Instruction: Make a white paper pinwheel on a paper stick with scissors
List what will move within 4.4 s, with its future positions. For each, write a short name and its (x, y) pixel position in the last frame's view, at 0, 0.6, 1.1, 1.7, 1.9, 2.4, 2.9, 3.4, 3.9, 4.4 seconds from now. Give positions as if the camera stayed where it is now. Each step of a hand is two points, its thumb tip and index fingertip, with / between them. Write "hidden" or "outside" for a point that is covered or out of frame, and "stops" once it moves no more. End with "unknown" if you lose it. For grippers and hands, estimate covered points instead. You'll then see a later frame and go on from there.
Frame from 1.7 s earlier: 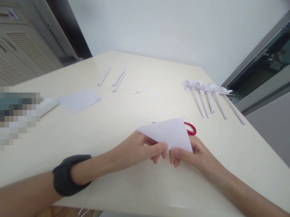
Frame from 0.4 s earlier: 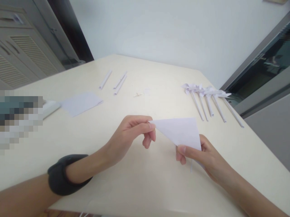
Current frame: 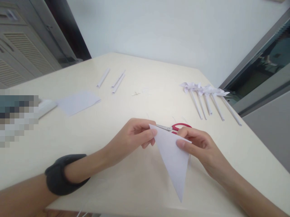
folded white paper triangle: (175, 157) (160, 155) (158, 143) (154, 140) (152, 136) (147, 126) (146, 127) (144, 128) stops
red-handled scissors: (174, 129) (174, 129) (174, 129) (173, 130) (174, 129) (182, 132) (190, 142) (184, 121) (165, 139) (166, 139)
left hand: (157, 131)/(149, 146) (169, 143)/(172, 139) (165, 143)/(169, 140) (162, 142)/(164, 138) (160, 138)/(162, 135) (143, 130)/(154, 114) (148, 129)/(156, 116) (149, 127)/(155, 118) (149, 125)/(156, 110) (148, 125)/(154, 110)
right hand: (176, 140)/(184, 149) (168, 149)/(180, 161) (171, 152)/(174, 159) (179, 135)/(176, 130) (178, 136)/(179, 132) (195, 141)/(180, 141) (211, 153)/(175, 149) (204, 114)/(176, 136) (173, 148)/(163, 162) (178, 146)/(164, 165)

